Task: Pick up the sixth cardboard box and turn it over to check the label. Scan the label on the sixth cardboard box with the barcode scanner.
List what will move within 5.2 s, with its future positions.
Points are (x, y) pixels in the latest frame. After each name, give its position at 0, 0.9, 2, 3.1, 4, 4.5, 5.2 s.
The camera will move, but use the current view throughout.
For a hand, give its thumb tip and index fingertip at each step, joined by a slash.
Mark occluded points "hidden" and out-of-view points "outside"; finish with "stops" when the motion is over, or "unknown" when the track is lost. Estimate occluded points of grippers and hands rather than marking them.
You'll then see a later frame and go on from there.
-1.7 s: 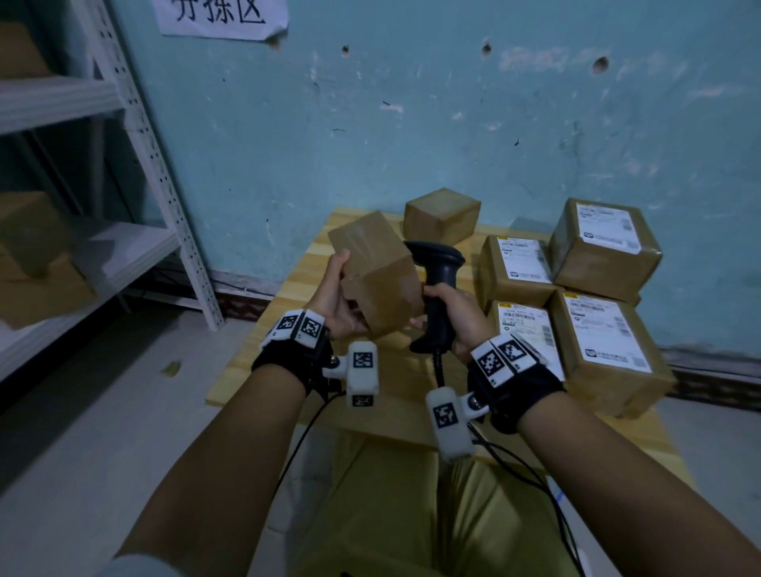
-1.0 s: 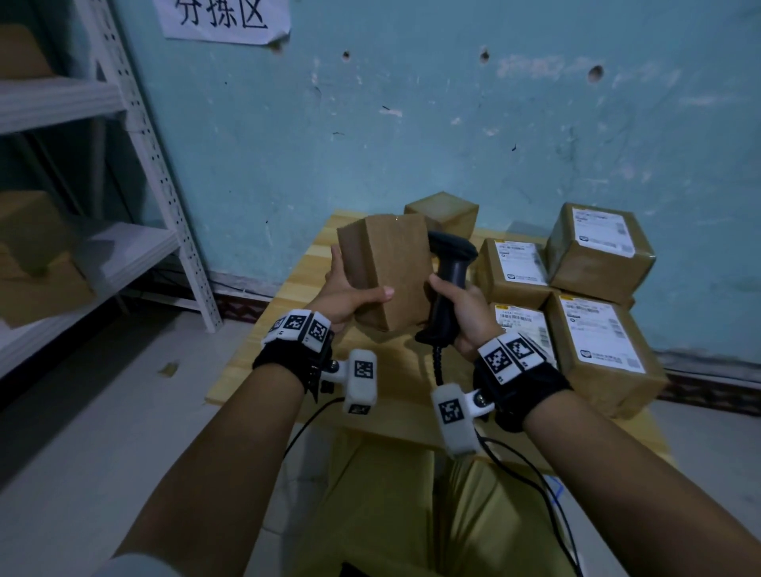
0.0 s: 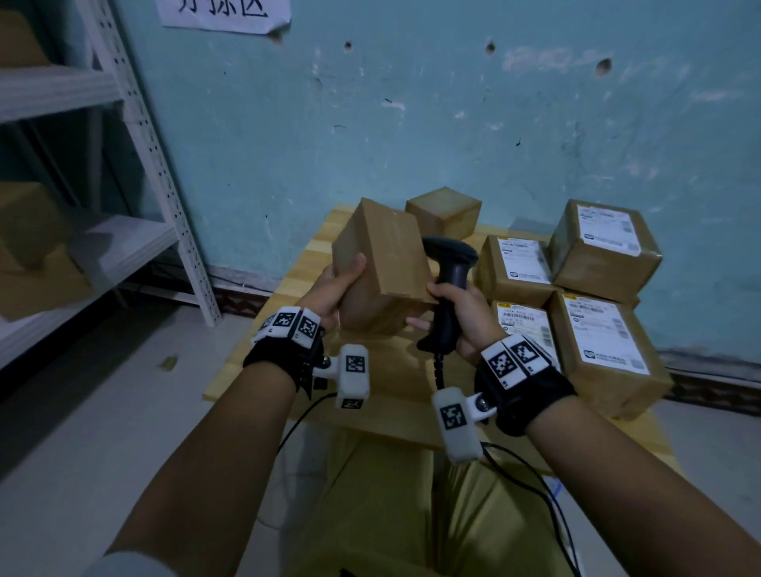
cardboard box with yellow-cornered white label: (383, 269) (383, 267) (387, 258) (378, 274) (346, 262) stops
black barcode scanner: (447, 292) (457, 297) (444, 304) (431, 298) (452, 296) (463, 306) (466, 312)
left hand: (374, 249)/(367, 263) (371, 282)/(352, 261) (367, 259)/(365, 249) (379, 308)/(353, 280) (358, 300)/(306, 274) (352, 308)/(305, 277) (350, 296)/(322, 272)
right hand: (424, 287)/(428, 280) (435, 280)/(433, 288) (420, 279)/(414, 287) (409, 280)/(403, 287) (473, 251)/(428, 295) (499, 262)/(439, 309) (491, 266)/(433, 296)

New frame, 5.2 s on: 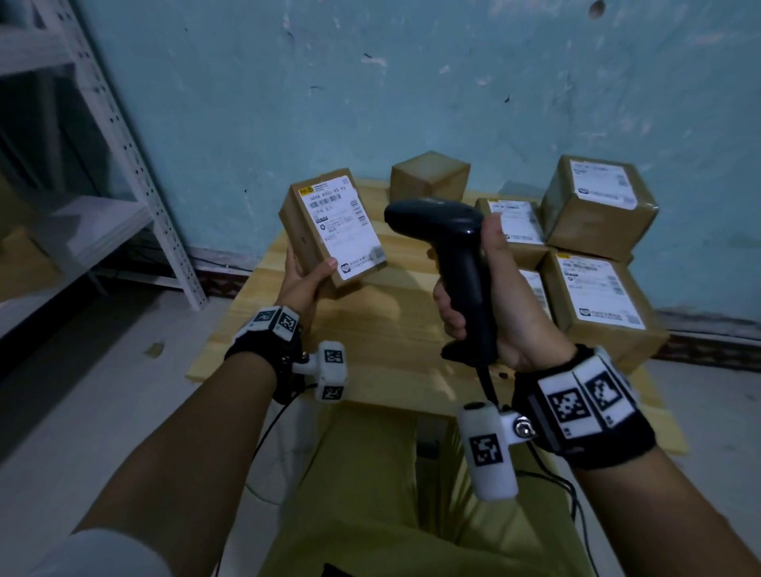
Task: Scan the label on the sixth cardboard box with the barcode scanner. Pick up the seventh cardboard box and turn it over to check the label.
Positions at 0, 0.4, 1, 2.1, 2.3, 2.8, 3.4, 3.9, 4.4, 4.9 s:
cardboard box with yellow-cornered white label: (334, 230) (402, 206) (527, 234) (535, 263) stops
black barcode scanner: (458, 269) (514, 252) (619, 268) (650, 249) (597, 202) (415, 225) (414, 260) (419, 267) (423, 268) (425, 270)
left hand: (336, 265)/(305, 242) (374, 210)/(398, 216) (504, 218)/(516, 235) (529, 230)/(539, 247) (499, 214)/(516, 219) (351, 219)/(353, 225) (354, 233)/(350, 225) (403, 216)/(374, 176) (430, 194)/(433, 159) (442, 190)/(426, 180)
right hand: (484, 215)/(422, 255) (494, 233)/(489, 241) (607, 244)/(598, 225) (639, 216)/(624, 209) (578, 170)/(570, 172) (396, 188)/(398, 207) (406, 227)/(416, 250) (405, 233)/(409, 257) (414, 239)/(415, 254) (414, 240)/(415, 255)

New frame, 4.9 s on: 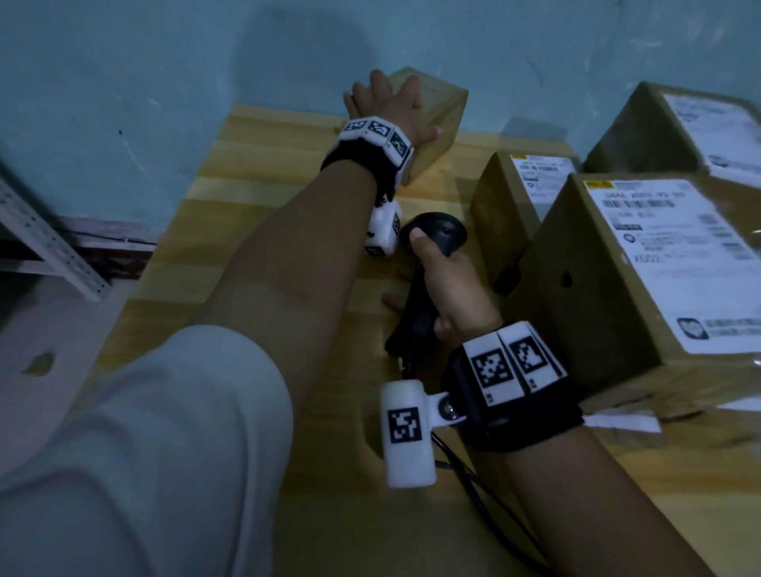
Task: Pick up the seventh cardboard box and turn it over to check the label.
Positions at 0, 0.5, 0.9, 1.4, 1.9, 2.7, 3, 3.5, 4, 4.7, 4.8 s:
taped cardboard box with white label: (422, 123) (403, 131) (341, 167) (296, 243) (284, 263) (302, 204) (295, 192) (267, 169) (284, 193) (311, 251) (321, 251)
black barcode scanner: (423, 281) (422, 279) (424, 278) (433, 294) (436, 316) (438, 276) (433, 276) (441, 271) (453, 264) stops
left hand: (437, 137)/(410, 119) (409, 153)/(380, 110) (352, 195)/(303, 133) (331, 282)/(248, 200) (221, 235)/(254, 253) (251, 263)/(288, 251) (244, 265)/(273, 242) (223, 254)/(260, 228) (200, 221)/(280, 231) (215, 253)/(326, 260) (222, 239)/(340, 256)
right hand: (405, 234)/(403, 253) (405, 236)/(407, 256) (405, 239)/(415, 257) (420, 258)/(441, 280) (412, 266)/(398, 289) (426, 218)/(393, 230) (421, 222)/(386, 229) (430, 201)/(404, 230) (450, 190)/(419, 226) (443, 190)/(412, 205) (441, 192)/(416, 213)

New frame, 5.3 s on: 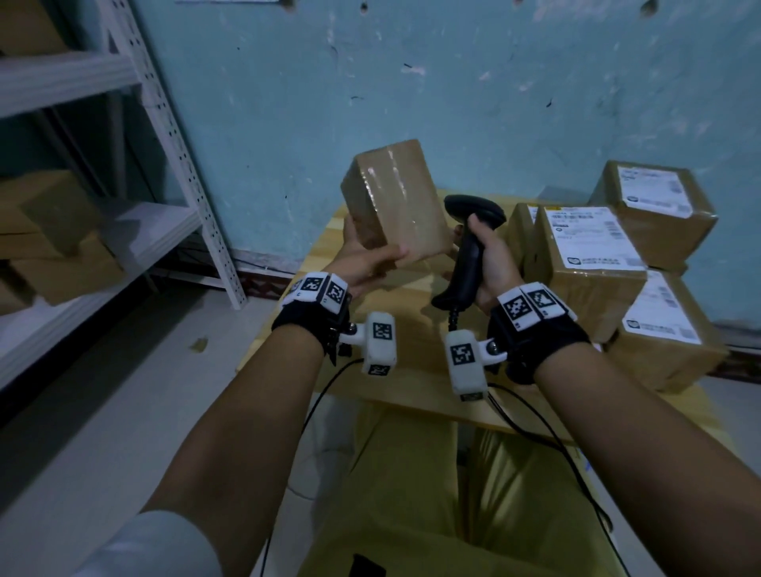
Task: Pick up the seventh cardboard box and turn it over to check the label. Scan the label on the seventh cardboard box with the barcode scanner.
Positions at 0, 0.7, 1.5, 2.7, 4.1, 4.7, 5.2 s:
taped cardboard box with white label: (397, 205) (412, 217) (406, 225) (401, 235) (383, 233) stops
black barcode scanner: (467, 250) (467, 256) (472, 256) (469, 249) (444, 249) (447, 252) (458, 257)
left hand: (413, 246)/(361, 216) (396, 259)/(374, 211) (379, 245)/(372, 208) (366, 257)/(373, 237) (406, 281)/(342, 239) (403, 280)/(337, 253) (404, 278)/(338, 252)
right hand: (460, 218)/(440, 229) (460, 225)/(454, 230) (461, 231)/(455, 235) (461, 222)/(448, 238) (431, 233)/(428, 222) (450, 219)/(427, 241) (485, 208)/(440, 264)

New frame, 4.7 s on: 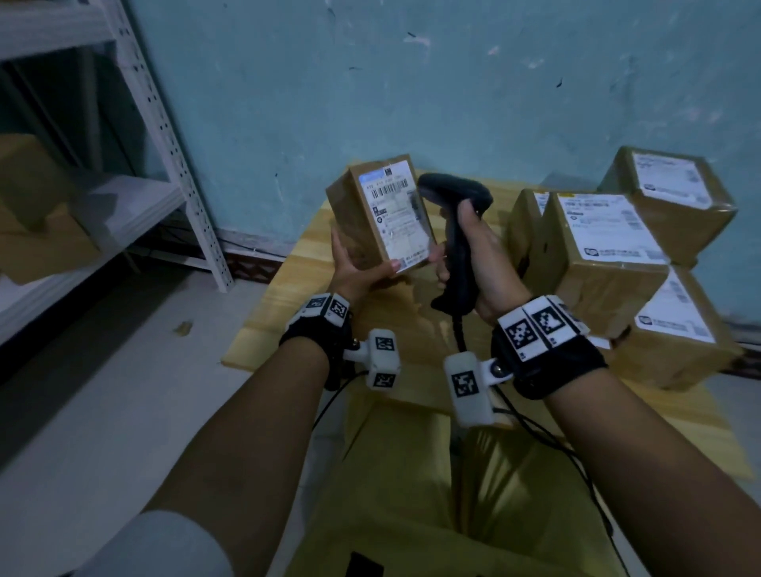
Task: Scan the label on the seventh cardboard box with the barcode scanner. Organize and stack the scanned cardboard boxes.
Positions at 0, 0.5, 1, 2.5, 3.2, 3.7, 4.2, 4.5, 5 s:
taped cardboard box with white label: (382, 218) (383, 218) (384, 218) (464, 243) stops
black barcode scanner: (458, 238) (474, 253) (478, 260) (459, 267) (355, 301) (341, 295) (348, 295) (394, 301) (394, 301)
left hand: (405, 267)/(332, 236) (406, 265)/(333, 234) (405, 265)/(334, 236) (358, 191)/(381, 217) (348, 275)/(338, 269) (340, 279)/(343, 283) (355, 269)/(326, 247) (385, 225)/(362, 199) (588, 183)/(559, 161)
right hand: (460, 201)/(433, 225) (505, 191)/(450, 251) (503, 199)/(447, 255) (422, 234)/(430, 263) (350, 324)/(366, 289) (346, 328)/(356, 291) (342, 321)/(365, 284) (376, 266)/(396, 238) (619, 183)/(625, 163)

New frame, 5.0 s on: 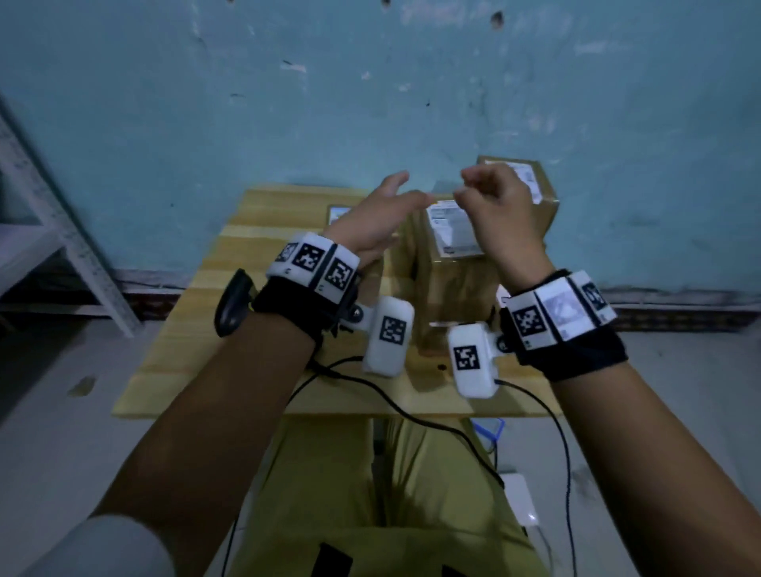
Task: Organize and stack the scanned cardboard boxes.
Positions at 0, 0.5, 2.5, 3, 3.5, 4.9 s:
cardboard box with yellow-cornered white label: (457, 259) (460, 253) (250, 169) stops
taped cardboard box with white label: (342, 219) (342, 219) (342, 219) (342, 219) (346, 230) (291, 171)
left hand: (429, 194)/(410, 176) (467, 229)/(457, 205) (231, 141)/(199, 133) (311, 173)/(299, 166) (342, 219)/(346, 219) (272, 188)/(263, 154)
right hand: (452, 192)/(457, 174) (469, 237)/(466, 211) unknown

